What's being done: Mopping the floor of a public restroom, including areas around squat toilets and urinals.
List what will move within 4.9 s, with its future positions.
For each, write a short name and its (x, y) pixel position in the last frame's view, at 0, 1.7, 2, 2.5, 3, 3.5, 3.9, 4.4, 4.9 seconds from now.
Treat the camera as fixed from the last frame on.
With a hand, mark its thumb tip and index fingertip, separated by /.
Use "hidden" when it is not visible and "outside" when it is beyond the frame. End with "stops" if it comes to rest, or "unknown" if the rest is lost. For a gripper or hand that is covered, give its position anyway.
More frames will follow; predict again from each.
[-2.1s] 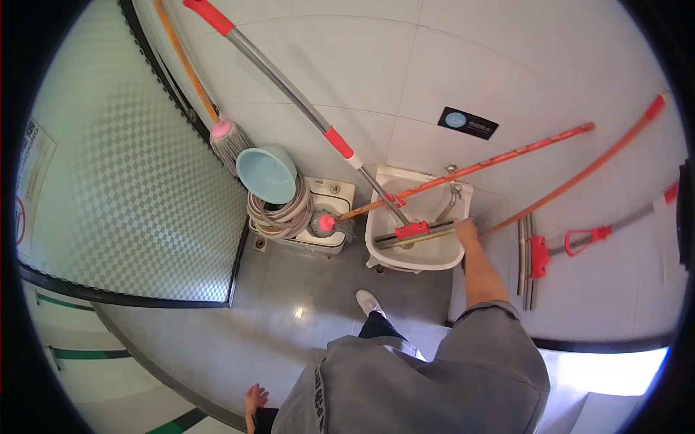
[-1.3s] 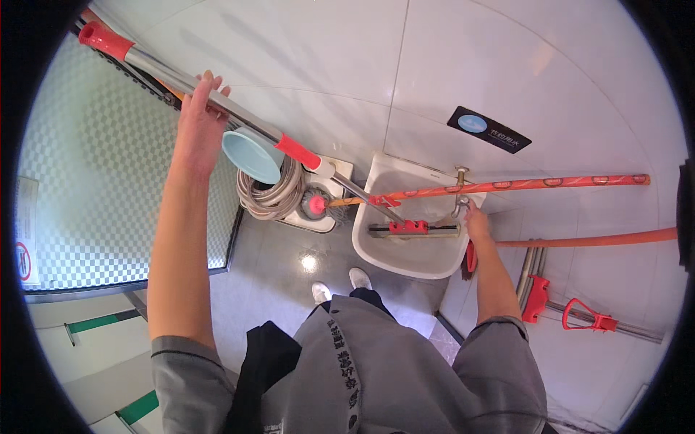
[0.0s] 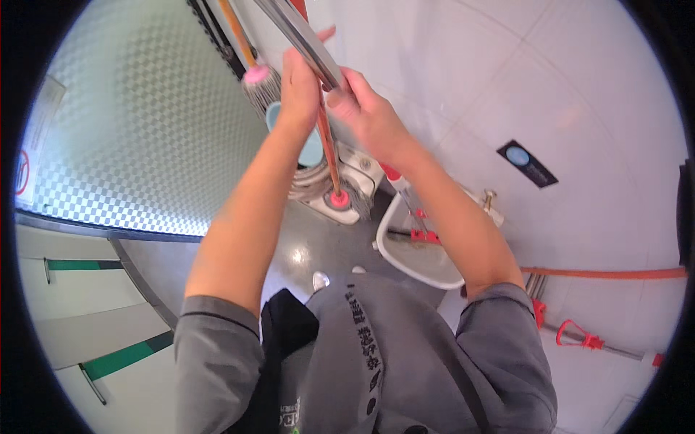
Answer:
string mop with orange-red handle: (326, 136) (170, 302) (141, 310) (173, 261) (205, 327) (196, 347) (164, 324) (122, 266) (123, 252)
sponge mop with steel and red handle: (335, 87) (408, 127) (294, 182) hidden hidden hidden hidden hidden hidden
stall door with green stripe and black handle: (136, 391) (136, 391) (136, 391) (136, 391) (136, 391) (136, 391) (136, 391) (136, 391) (103, 388)
right hand: (334, 93)/(331, 97) (389, 161)/(392, 150) (228, 299)/(214, 299) (181, 293)/(181, 288) (210, 297)/(217, 285) (190, 333)/(190, 326) (154, 303)/(155, 297) (121, 270)/(122, 268) (128, 250)/(129, 247)

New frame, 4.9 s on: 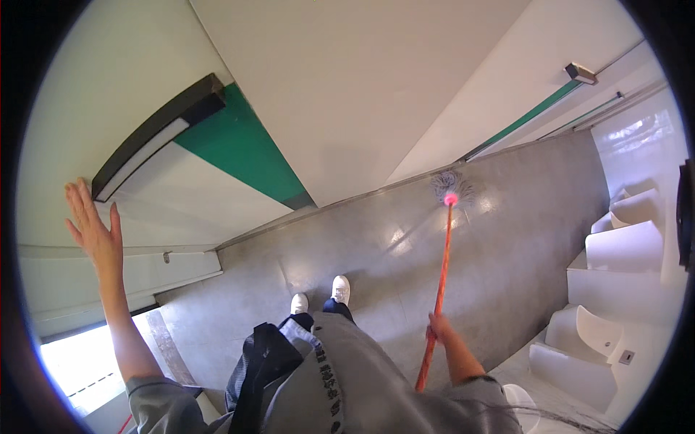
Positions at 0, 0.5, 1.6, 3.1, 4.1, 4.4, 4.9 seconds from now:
string mop with orange-red handle: (443, 280) (375, 308) (343, 306) (538, 214) (552, 193) (549, 236) (541, 232)
stall door with green stripe and black handle: (163, 184) (149, 159) (93, 151) (522, 89) hidden hidden hidden
stall door with green stripe and worn handle: (489, 114) (489, 114) (489, 114) (489, 114) (489, 114) (489, 114) (493, 85)
left hand: (107, 200)/(82, 178) (95, 183)/(82, 151) (149, 212)/(143, 194) (528, 155)/(525, 142) (536, 176)/(525, 169) (527, 105)/(522, 95) (528, 75)/(546, 50)
right hand: (430, 311)/(430, 320) (415, 379)/(417, 386) (363, 360)/(371, 369) (543, 252)/(542, 256) (546, 226)/(547, 227) (569, 303)/(569, 298) (556, 275)/(553, 278)

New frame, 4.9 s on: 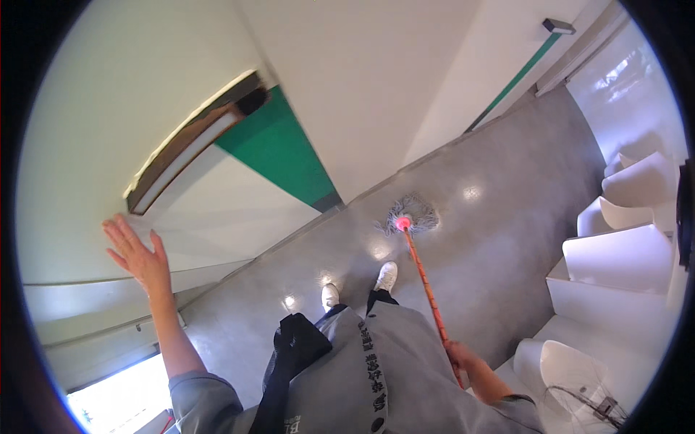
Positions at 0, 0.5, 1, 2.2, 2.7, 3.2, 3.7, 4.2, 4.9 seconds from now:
string mop with orange-red handle: (428, 291) (404, 302) (314, 303) (298, 161) (284, 156) (280, 201) (241, 135) (213, 118) (183, 102)
stall door with green stripe and worn handle: (185, 212) (169, 195) (117, 210) (77, 229) (83, 221) (86, 209) (89, 204) (89, 188) (76, 115)
left hand: (151, 225)/(119, 212) (148, 192)/(130, 167) (107, 226)/(97, 210) (103, 231)/(95, 221) (100, 231)/(93, 223) (98, 235)/(91, 225) (103, 247)/(98, 240) (106, 254)/(104, 249) (131, 93)/(122, 92)
right hand: (442, 351)/(439, 353) (418, 364)/(423, 365) (370, 363)/(370, 364) (317, 179)/(327, 178) (324, 188)/(341, 188) (312, 214)/(329, 227) (251, 138)/(257, 145) (218, 122)/(213, 132) (183, 105)/(178, 112)

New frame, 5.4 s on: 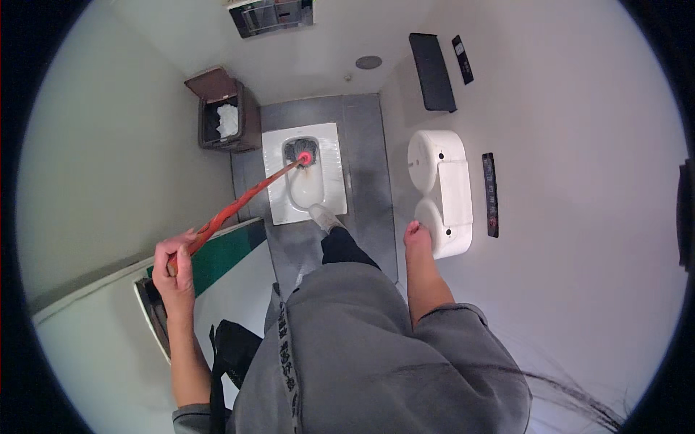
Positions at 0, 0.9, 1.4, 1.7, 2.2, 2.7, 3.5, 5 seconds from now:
string mop with orange-red handle: (250, 195) (212, 188) (200, 173) (195, 177) (187, 185) (173, 204) (170, 210) (336, 181)
stall door with green stripe and worn handle: (141, 336) (141, 336) (141, 336) (141, 336) (141, 336) (141, 336) (141, 336) (133, 367)
left hand: (182, 246)/(185, 247) (167, 249)/(165, 245) (159, 243)/(154, 242) (158, 240)/(152, 239) (162, 240)/(156, 239) (155, 238)/(151, 240) (154, 235)/(152, 237) (181, 326)/(164, 303)
right hand: (423, 224)/(417, 222) (302, 46)/(291, 52) (292, 15)/(282, 9) (287, 17)/(278, 14) (293, 12)/(284, 5) (303, 14)/(293, 5) (311, 8)/(297, 6) (340, 184)/(344, 189)

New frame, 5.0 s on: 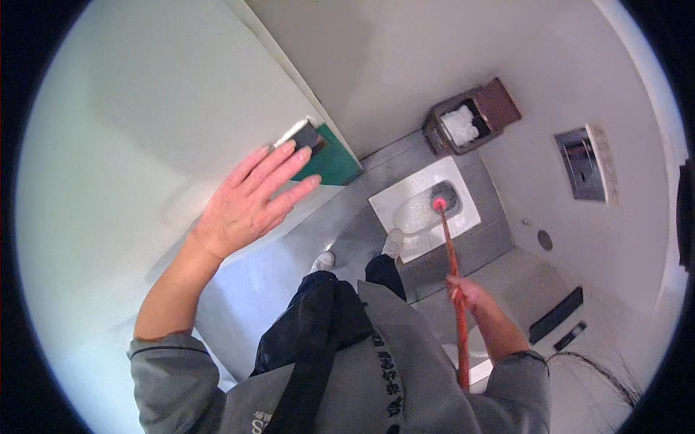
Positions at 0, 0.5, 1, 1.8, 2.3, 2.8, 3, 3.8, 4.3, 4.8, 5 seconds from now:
string mop with orange-red handle: (454, 271) (385, 313) (389, 286) (381, 321) (425, 317) (397, 320) (369, 330) (449, 283) (398, 278) (407, 316) (418, 319)
stall door with green stripe and worn handle: (185, 163) (138, 217) (150, 216) (176, 219) (184, 215) (173, 226) (174, 218) (178, 205) (184, 210) (166, 224) (156, 228)
left hand: (283, 207)/(315, 182) (299, 193)/(308, 184) (298, 190)/(303, 182) (290, 183)/(299, 179) (278, 181)/(291, 178) (283, 179)/(294, 178) (284, 177)/(295, 177) (281, 189)/(294, 184) (287, 187)/(296, 182) stops
right hand: (452, 276)/(449, 281) (378, 345)/(367, 350) (383, 301)/(376, 308) (361, 374)/(352, 379) (419, 333)/(411, 337) (380, 350)/(369, 354) (344, 367)/(332, 369) (440, 282)/(436, 289) (382, 327)/(389, 325) (404, 367)/(409, 370) (400, 369)/(405, 372)

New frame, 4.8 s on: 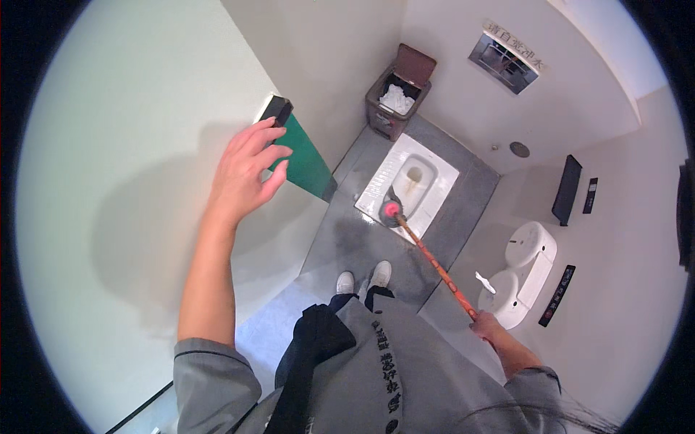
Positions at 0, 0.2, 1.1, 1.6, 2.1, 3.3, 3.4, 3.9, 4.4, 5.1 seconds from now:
string mop with orange-red handle: (443, 275) (454, 267) (393, 284) (428, 300) (459, 250) (433, 274) (427, 271) (441, 261) (432, 246) (411, 181)
stall door with green stripe and worn handle: (185, 217) (175, 224) (194, 211) (195, 196) (205, 185) (189, 182) (195, 179) (187, 196) (188, 194) (190, 161)
left hand: (279, 163)/(284, 153) (282, 163)/(285, 155) (283, 161)/(289, 153) (277, 164)/(283, 155) (276, 165)/(284, 154) (276, 171)/(281, 158) (278, 170)/(282, 158) (275, 172)/(282, 158) (275, 173)/(280, 161) (409, 226)/(426, 190)
right hand: (471, 320)/(476, 321) (467, 322)/(474, 322) (403, 322)/(400, 336) (429, 336)/(422, 348) (454, 265)/(455, 279) (447, 310)/(444, 323) (435, 289)/(434, 302) (449, 299)/(447, 311) (433, 252)/(429, 260) (396, 185)/(399, 192)

